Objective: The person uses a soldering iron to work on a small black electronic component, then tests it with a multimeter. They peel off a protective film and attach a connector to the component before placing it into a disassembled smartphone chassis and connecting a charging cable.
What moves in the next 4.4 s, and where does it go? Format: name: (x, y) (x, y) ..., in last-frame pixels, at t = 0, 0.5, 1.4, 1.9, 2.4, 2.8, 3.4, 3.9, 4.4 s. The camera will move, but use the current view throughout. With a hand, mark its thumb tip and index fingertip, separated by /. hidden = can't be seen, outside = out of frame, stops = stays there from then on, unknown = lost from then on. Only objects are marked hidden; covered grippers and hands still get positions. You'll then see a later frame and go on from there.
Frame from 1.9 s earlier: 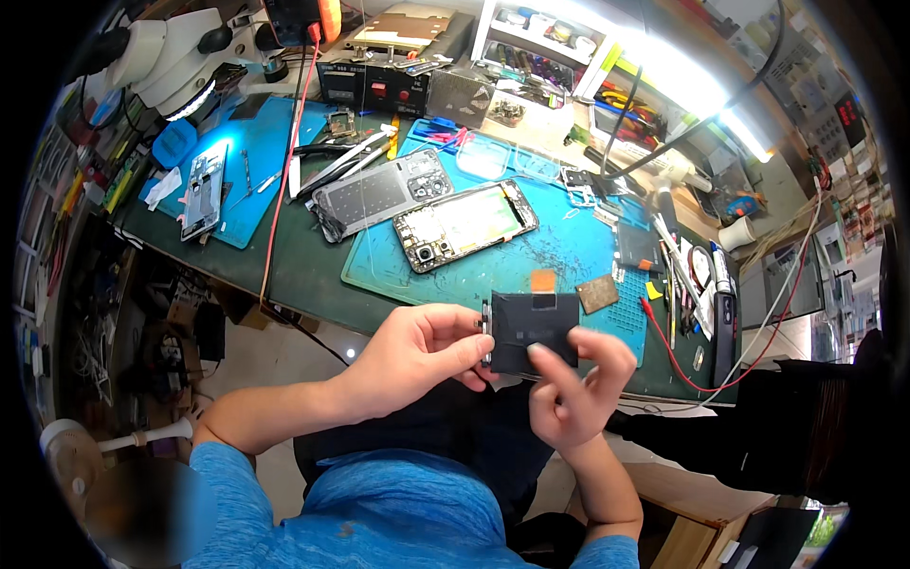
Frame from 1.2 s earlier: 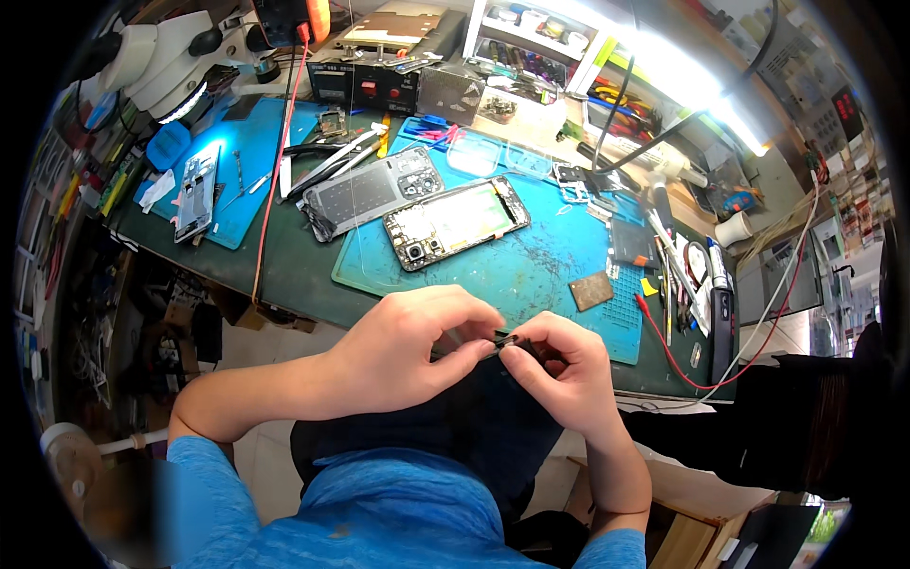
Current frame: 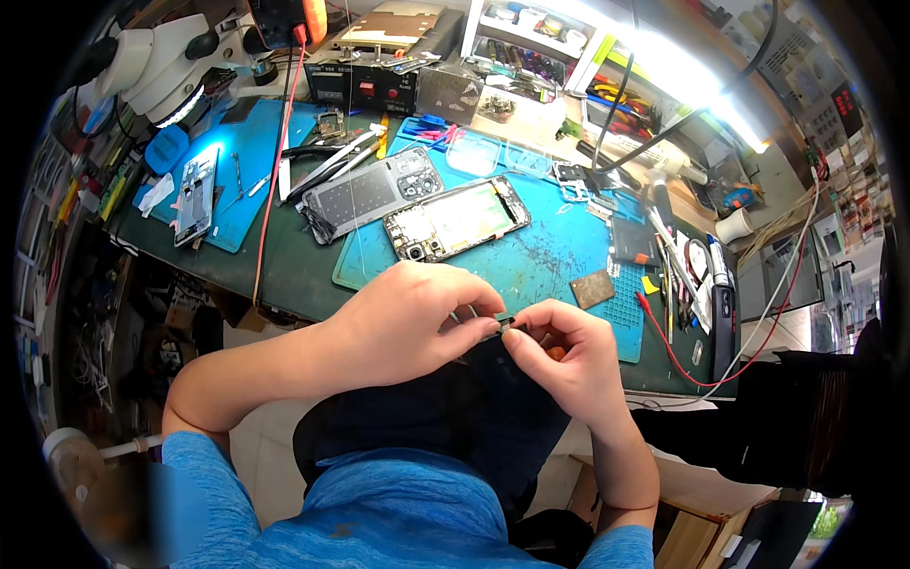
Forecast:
black phone battery: (509, 346) (515, 345) (521, 339) (517, 336) (516, 341) (510, 341) (524, 332) (518, 309) (520, 308)
left hand: (485, 329)/(491, 315) (488, 318)/(495, 304) (478, 305)/(483, 293) (474, 304)/(481, 294) (475, 313)/(481, 300) (470, 313)/(472, 301) (483, 317)/(497, 281) (516, 284)/(522, 270) (528, 279)/(529, 266)
right hand: (508, 339)/(508, 330) (505, 324)/(510, 314) (513, 310)/(512, 308) (501, 310)/(502, 307) (495, 320)/(491, 318) (490, 319)/(486, 317) (504, 317)/(502, 309) (549, 287)/(543, 279) (551, 279)/(547, 272)

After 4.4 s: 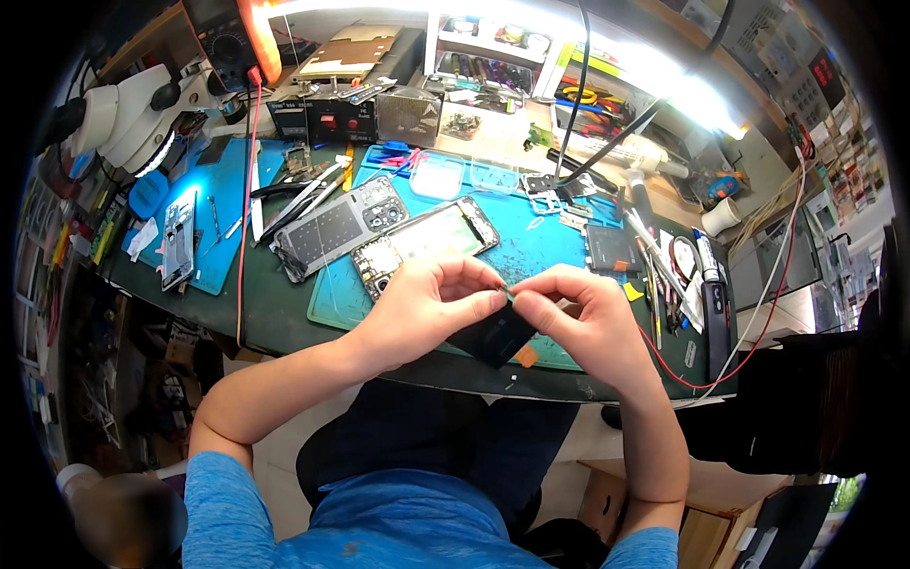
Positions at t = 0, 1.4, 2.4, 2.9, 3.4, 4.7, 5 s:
black phone battery: (493, 331) (506, 351) (498, 348) (512, 341) (510, 343) (465, 360) (462, 369)
left hand: (498, 302)/(500, 288) (479, 314)/(482, 295) (468, 312)/(468, 304) (471, 312)/(477, 295) (466, 314)/(477, 299) (428, 320)/(477, 273) (429, 328)/(482, 276)
right hand: (521, 300)/(519, 293) (500, 328)/(504, 313) (487, 327)/(504, 326) (511, 313)/(506, 302) (506, 313)/(501, 298) (454, 339)/(448, 323) (458, 348)/(462, 339)

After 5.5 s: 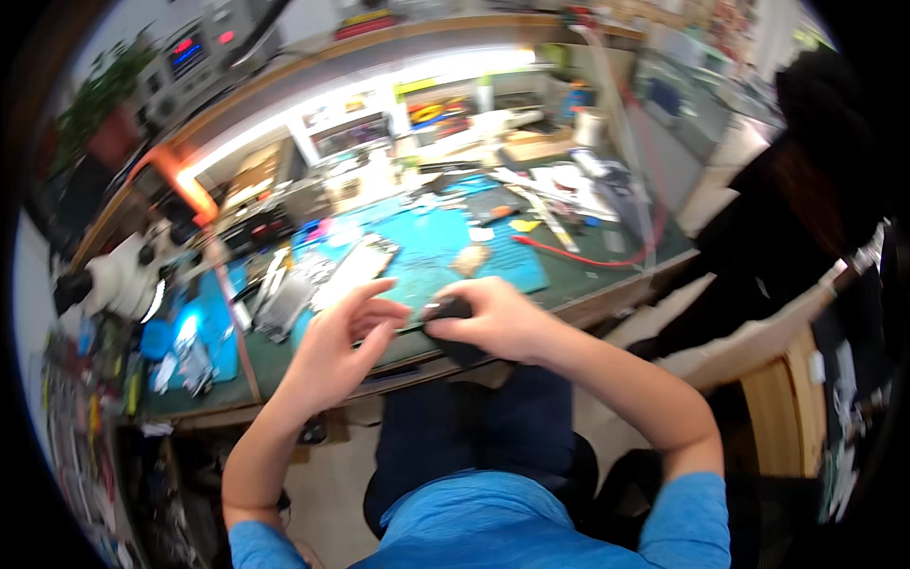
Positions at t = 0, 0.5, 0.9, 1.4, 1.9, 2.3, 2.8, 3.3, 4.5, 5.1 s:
black phone battery: (458, 330) (452, 340) (446, 341) (443, 343) (440, 344) (436, 339) (426, 332) (423, 333) (417, 338) (416, 339)
left hand: (389, 326)/(391, 283) (405, 333)/(415, 312) (403, 338)/(410, 309) (401, 337)/(406, 313) (399, 339)/(404, 315) (400, 334)/(403, 319) (399, 336)/(400, 329) stops
right hand: (429, 333)/(424, 321) (427, 344)/(426, 325) (423, 341)/(428, 328) (420, 341)/(431, 331) (422, 345)/(421, 333) (419, 344)/(415, 296) (417, 344)/(410, 291) (415, 343)/(410, 291) (419, 352)/(410, 300) (415, 354)/(413, 309)

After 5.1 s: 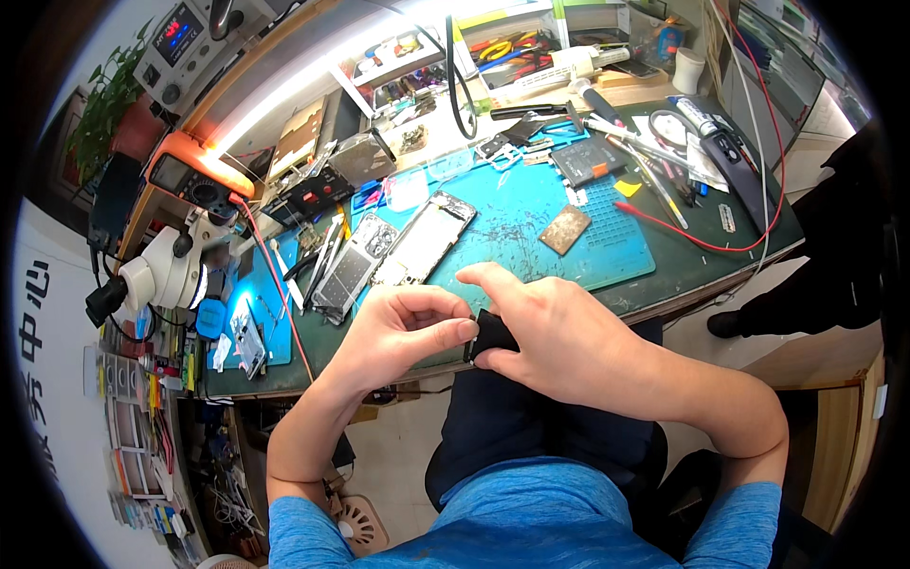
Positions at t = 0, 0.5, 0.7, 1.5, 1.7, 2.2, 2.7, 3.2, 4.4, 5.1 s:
black phone battery: (493, 336) (505, 326) (505, 329) (531, 320) (532, 319) (529, 323) (520, 343) (517, 328) (495, 336) (494, 331)
left hand: (466, 329)/(469, 322) (470, 341)/(469, 327) (473, 341)/(474, 330) (480, 333)/(481, 327) (481, 329)/(478, 319) (478, 331)/(477, 323) (485, 331)/(486, 328) (474, 331)/(499, 322) (472, 322)/(476, 303) (473, 314)/(476, 305)
right hand: (492, 355)/(491, 299) (497, 343)/(487, 270) (498, 347)/(487, 273) (507, 333)/(514, 292) (506, 326)/(516, 292) (506, 332)/(512, 293) (529, 298)/(494, 317) (502, 369)/(504, 291) (522, 292)/(521, 289) (518, 297)/(525, 294)

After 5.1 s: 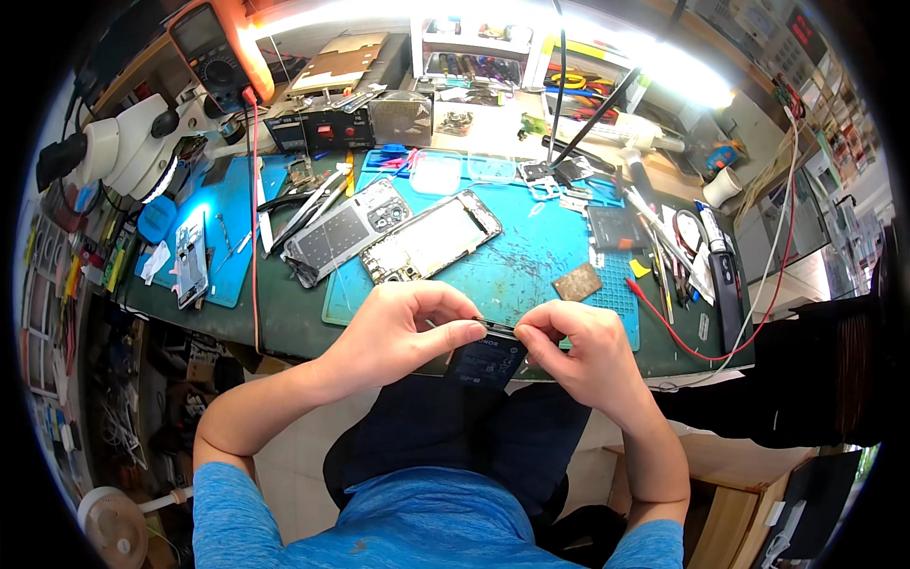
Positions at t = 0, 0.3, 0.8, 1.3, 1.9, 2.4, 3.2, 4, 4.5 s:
black phone battery: (485, 357) (489, 351) (486, 349) (479, 344) (453, 364) stops
piece of black tape: (299, 266) (299, 266) (299, 266) (299, 266) (299, 266) (299, 266) (311, 267) (362, 309) (397, 330)
left hand: (470, 333)/(472, 323) (475, 317)/(473, 315) (466, 309)/(466, 307) (475, 351)/(481, 299) (418, 401)/(423, 389) (300, 258)/(290, 234) (295, 260)/(296, 226) (360, 307)/(367, 298) (392, 317)/(391, 306)
right hand: (522, 334)/(527, 332) (521, 325)/(523, 321) (506, 335)/(501, 332) (625, 426)/(646, 404) outside (458, 349)/(431, 321) (321, 256)/(332, 252) (377, 298)/(380, 293) (409, 325)/(419, 321)

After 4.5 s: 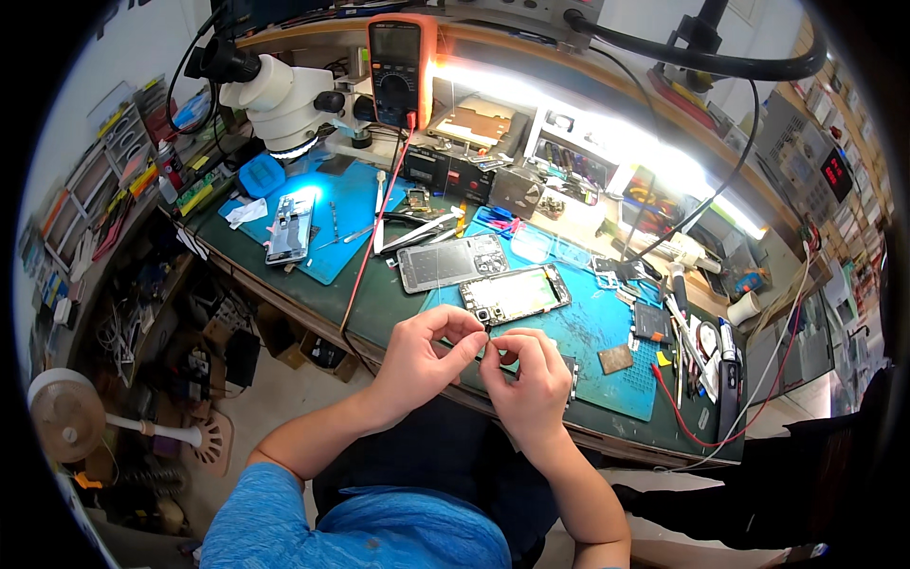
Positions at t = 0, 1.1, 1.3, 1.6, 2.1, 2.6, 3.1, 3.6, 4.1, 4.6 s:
black phone battery: (572, 377) (572, 377) (572, 377) (572, 377) (582, 372) (582, 367) (587, 364) (587, 367) (601, 364) (603, 365)
piece of black tape: (486, 347) (507, 349) (522, 355) (596, 380) (592, 373) (583, 363) (582, 363) (583, 363) (582, 364) (571, 366)
left hand: (480, 338)/(477, 331) (490, 341)/(490, 315) (509, 356)/(516, 331) (539, 376)/(549, 337) (554, 385)/(556, 365) (545, 375)/(547, 364) (553, 377)/(550, 367) (548, 378)/(549, 366) (552, 366)/(543, 366) (554, 365)/(546, 366)
right hand: (487, 349)/(500, 347) (513, 348)/(513, 346) (528, 357)/(533, 348) (594, 381)/(598, 376) (588, 382)/(595, 373) (578, 374)/(588, 354) (578, 373)/(588, 351) (578, 373)/(588, 353) stops

